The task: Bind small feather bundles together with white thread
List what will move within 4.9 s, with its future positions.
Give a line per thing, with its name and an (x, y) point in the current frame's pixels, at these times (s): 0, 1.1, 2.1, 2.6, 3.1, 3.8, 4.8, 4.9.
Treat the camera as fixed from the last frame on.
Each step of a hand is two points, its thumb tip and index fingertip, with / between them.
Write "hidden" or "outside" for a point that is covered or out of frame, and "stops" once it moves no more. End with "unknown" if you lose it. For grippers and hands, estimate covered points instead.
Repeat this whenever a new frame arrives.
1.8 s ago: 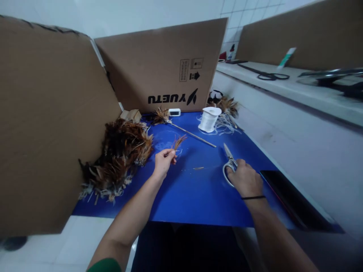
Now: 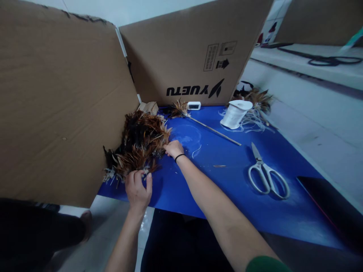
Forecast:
left hand: (149, 175)/(145, 173) (164, 147)/(165, 143) (166, 147)/(166, 145) (166, 147)/(166, 145) (164, 145)/(165, 145) (164, 147)/(164, 145) (170, 149)/(172, 147) (170, 149)/(172, 147)
right hand: (165, 146)/(166, 151) (170, 146)/(172, 147) (170, 146)/(172, 148) (172, 146)/(173, 147) (168, 152)/(169, 155) (168, 151)/(169, 154) (172, 149)/(174, 148) (171, 148)/(173, 148)

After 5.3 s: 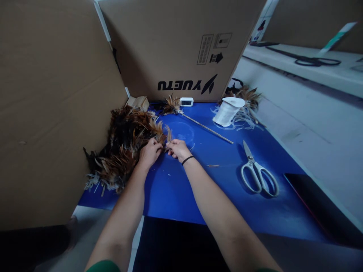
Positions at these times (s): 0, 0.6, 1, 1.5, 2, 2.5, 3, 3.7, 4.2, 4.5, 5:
small brown feather bundle: (169, 138) (177, 134) (174, 133) (172, 136) (176, 142) (180, 141) (180, 141) (179, 143) (176, 143) (178, 144) (175, 147)
left hand: (161, 150)/(163, 149) (161, 143)/(162, 141) (170, 143)/(174, 151) (168, 143)/(169, 153) (171, 145)/(171, 153) (172, 150)/(168, 147) (167, 146)/(167, 146) (158, 138)/(158, 139) (167, 144)/(168, 146) (160, 138)/(165, 144) (171, 148)/(171, 154)
right hand: (166, 143)/(170, 146) (171, 140)/(172, 142) (168, 141)/(167, 142) (167, 144)/(167, 147) (168, 144)/(167, 141) (172, 141)/(173, 141) (171, 142)/(173, 143) (170, 146)/(171, 145) (167, 144)/(168, 142) (168, 145)/(169, 144) (171, 148)/(167, 149)

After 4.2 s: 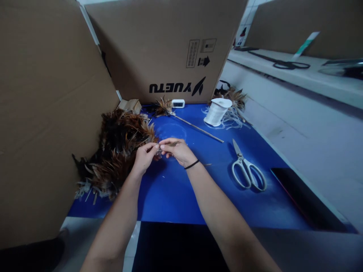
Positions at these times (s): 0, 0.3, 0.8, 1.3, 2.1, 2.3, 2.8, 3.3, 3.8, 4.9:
small brown feather bundle: (169, 145) (170, 146) (167, 149) (166, 150) (155, 140) (154, 138) (144, 136) (151, 136) (163, 139) (166, 151)
left hand: (160, 146)/(161, 148) (153, 141)/(158, 147) (163, 150)/(164, 157) (162, 149)/(167, 157) (158, 146)/(158, 149) (157, 146)/(158, 147) (149, 139)/(150, 141) (155, 143)/(157, 143) (161, 146)/(161, 154) (147, 138)/(150, 143)
right hand: (160, 147)/(160, 144) (161, 147)/(162, 147) (164, 151)/(160, 151) (166, 151)/(160, 152) (158, 148)/(161, 154) (156, 149)/(158, 154) (160, 139)/(161, 143) (154, 143)/(158, 149) (157, 147)/(156, 142) (164, 153)/(164, 155)

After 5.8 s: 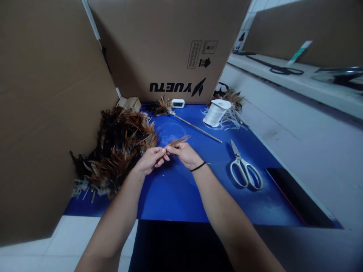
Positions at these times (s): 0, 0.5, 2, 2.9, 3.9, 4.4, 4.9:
small brown feather bundle: (176, 142) (177, 142) (156, 143) (179, 132) (183, 138) (185, 137) (186, 136)
left hand: (168, 149)/(167, 156) (169, 152)/(170, 155) (154, 140)/(153, 140) (180, 140)/(181, 143) (188, 146)/(186, 146) stops
right hand: (166, 148)/(167, 150) (166, 149)/(169, 153) (162, 154)/(160, 155) (213, 137)/(210, 141) (191, 145)/(189, 147) (191, 148)/(186, 147) (192, 149)/(186, 147)

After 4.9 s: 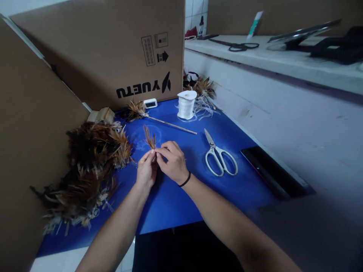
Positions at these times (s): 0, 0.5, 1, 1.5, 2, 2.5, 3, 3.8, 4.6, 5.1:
small brown feather bundle: (151, 141) (162, 143) (156, 143) (161, 144) (159, 143) (154, 142) (153, 142) (170, 144) (170, 145) (168, 148)
left hand: (156, 151)/(156, 151) (164, 154)/(166, 155) (160, 151)/(162, 154) (163, 153)/(165, 159) (162, 153)/(163, 156) (158, 151)/(160, 154) (160, 152)/(161, 156) (165, 156)/(167, 157) (153, 148)/(154, 150) (154, 149)/(155, 150)
right hand: (159, 153)/(154, 152) (162, 144)/(162, 150) (161, 149)/(163, 148) (161, 152)/(162, 151) (163, 150)/(163, 153) (158, 152)/(159, 154) (157, 150)/(160, 151) (161, 147)/(165, 150) (168, 148)/(168, 151) (168, 151)/(166, 153)

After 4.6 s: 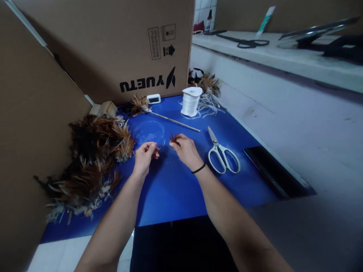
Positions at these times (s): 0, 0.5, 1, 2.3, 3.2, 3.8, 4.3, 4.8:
left hand: (157, 143)/(157, 145) (158, 144)/(158, 145) (160, 146)/(161, 147) (167, 154)/(162, 153) (164, 149)/(162, 151) (167, 151)/(166, 153) (169, 153)/(171, 158) (168, 151)/(168, 158)
right hand: (171, 143)/(171, 147) (171, 146)/(168, 148) (168, 144)/(170, 142) (166, 147)/(168, 143) stops

